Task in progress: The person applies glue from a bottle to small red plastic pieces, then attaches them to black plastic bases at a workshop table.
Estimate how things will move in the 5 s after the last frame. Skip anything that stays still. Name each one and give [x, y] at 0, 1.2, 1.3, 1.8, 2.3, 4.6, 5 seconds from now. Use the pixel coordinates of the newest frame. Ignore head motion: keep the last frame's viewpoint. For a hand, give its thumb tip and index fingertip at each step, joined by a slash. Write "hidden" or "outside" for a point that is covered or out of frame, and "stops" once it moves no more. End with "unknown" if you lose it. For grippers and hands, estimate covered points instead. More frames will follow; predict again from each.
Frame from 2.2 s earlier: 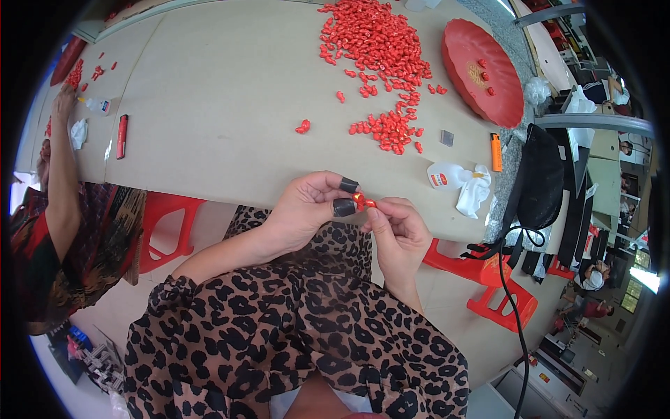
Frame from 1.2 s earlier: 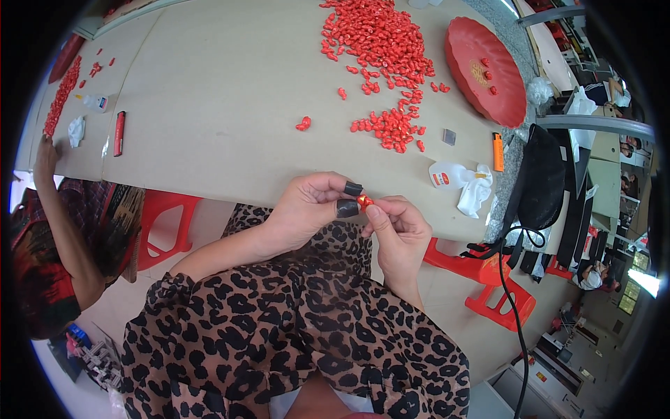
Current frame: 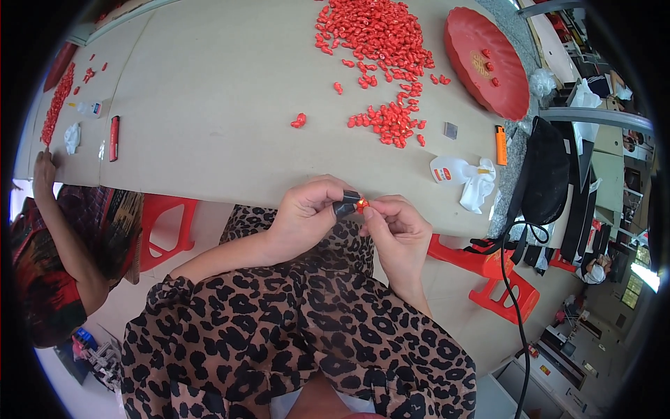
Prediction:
small red plastic ornament with gold trim: [361, 206] [351, 194] [348, 197] [347, 191] [344, 196] [357, 200] [360, 194]
left hand: [348, 206]/[354, 206] [336, 198]/[341, 199] [337, 201]/[341, 202] [332, 193]/[335, 191] [329, 197]/[335, 199] [334, 203]/[353, 202] [350, 197]/[355, 194]
right hand: [371, 213]/[370, 206] [362, 203]/[356, 198] [359, 204]/[352, 200] [355, 197]/[351, 195] [351, 201]/[349, 200] [365, 202]/[365, 202] [369, 201]/[367, 199]

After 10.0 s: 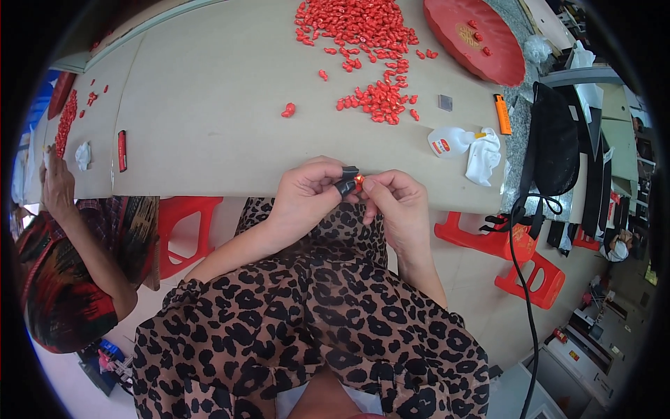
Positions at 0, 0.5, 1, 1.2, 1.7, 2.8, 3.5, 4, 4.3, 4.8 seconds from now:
crumpled white tissue: [483, 158] [483, 158] [483, 158] [483, 158] [483, 158] [483, 158] [483, 158] [483, 158] [484, 154] [379, 206]
left hand: [345, 187]/[353, 179] [343, 190]/[348, 184] [339, 194]/[345, 190] [342, 193]/[345, 189] [341, 196]/[347, 188] [348, 202]/[352, 188] [356, 204]/[346, 191] [350, 203]/[339, 192] [354, 205]/[343, 192] [352, 208]/[349, 192]
right hand: [372, 183]/[368, 183] [368, 183]/[363, 187] [364, 187]/[361, 190] [363, 186]/[362, 189] [363, 183]/[361, 188] [365, 184]/[363, 189] [370, 187]/[362, 189] [406, 184]/[401, 183] [480, 157]/[491, 151] [392, 198]/[390, 193]

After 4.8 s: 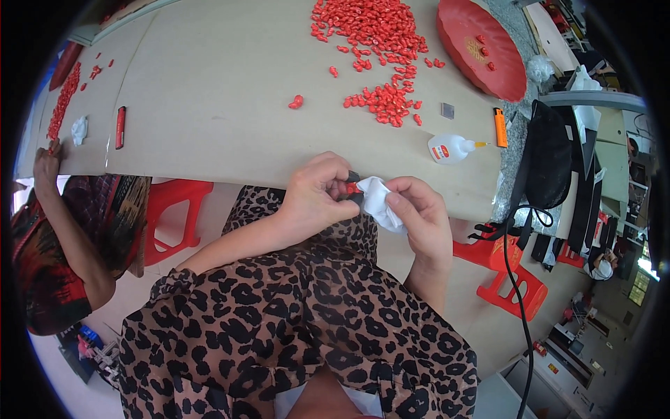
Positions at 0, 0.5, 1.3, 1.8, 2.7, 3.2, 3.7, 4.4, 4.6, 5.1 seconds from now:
crumpled white tissue: [380, 203] [368, 211] [369, 211] [471, 178] [479, 178] stops
white glue bottle with yellow nozzle: [449, 149] [449, 149] [449, 149] [449, 149] [476, 159] [444, 156] [411, 168] [462, 142] stops
right hand: [390, 198]/[388, 193] [360, 189]/[364, 184] [362, 188]/[364, 187] [467, 183]/[491, 180] [481, 156]/[480, 149] [453, 155]/[452, 146] [438, 160]/[438, 148] [460, 141]/[475, 133] [455, 144]/[477, 135] [368, 186]/[363, 184]

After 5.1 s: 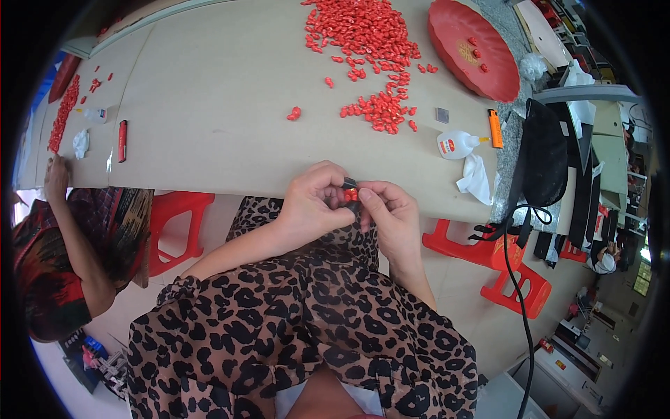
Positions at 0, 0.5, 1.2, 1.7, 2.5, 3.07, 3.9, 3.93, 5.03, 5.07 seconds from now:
left hand: [349, 213]/[347, 194] [349, 211]/[349, 193] [347, 193]/[353, 186] [343, 192]/[348, 191] [344, 190]/[349, 185] [341, 191]/[349, 185] [338, 186]/[344, 187] stops
right hand: [365, 192]/[361, 191] [365, 196]/[360, 195] [368, 189]/[364, 187] [362, 188]/[359, 187] [366, 192]/[362, 189] [361, 190]/[357, 188] [355, 185]/[351, 187] stops

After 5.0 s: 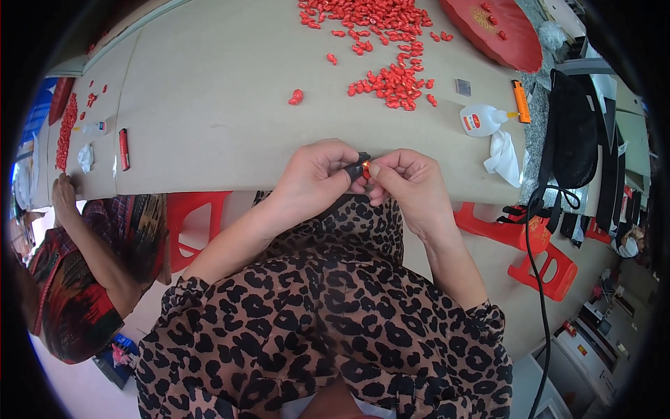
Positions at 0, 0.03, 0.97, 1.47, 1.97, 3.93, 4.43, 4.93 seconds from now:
right hand: [375, 167]/[373, 168] [375, 167]/[373, 168] [378, 165]/[375, 168] [379, 167]/[377, 168] [380, 165]/[377, 168] [381, 167]/[377, 168] [382, 163]/[379, 165] [397, 165]/[389, 168]

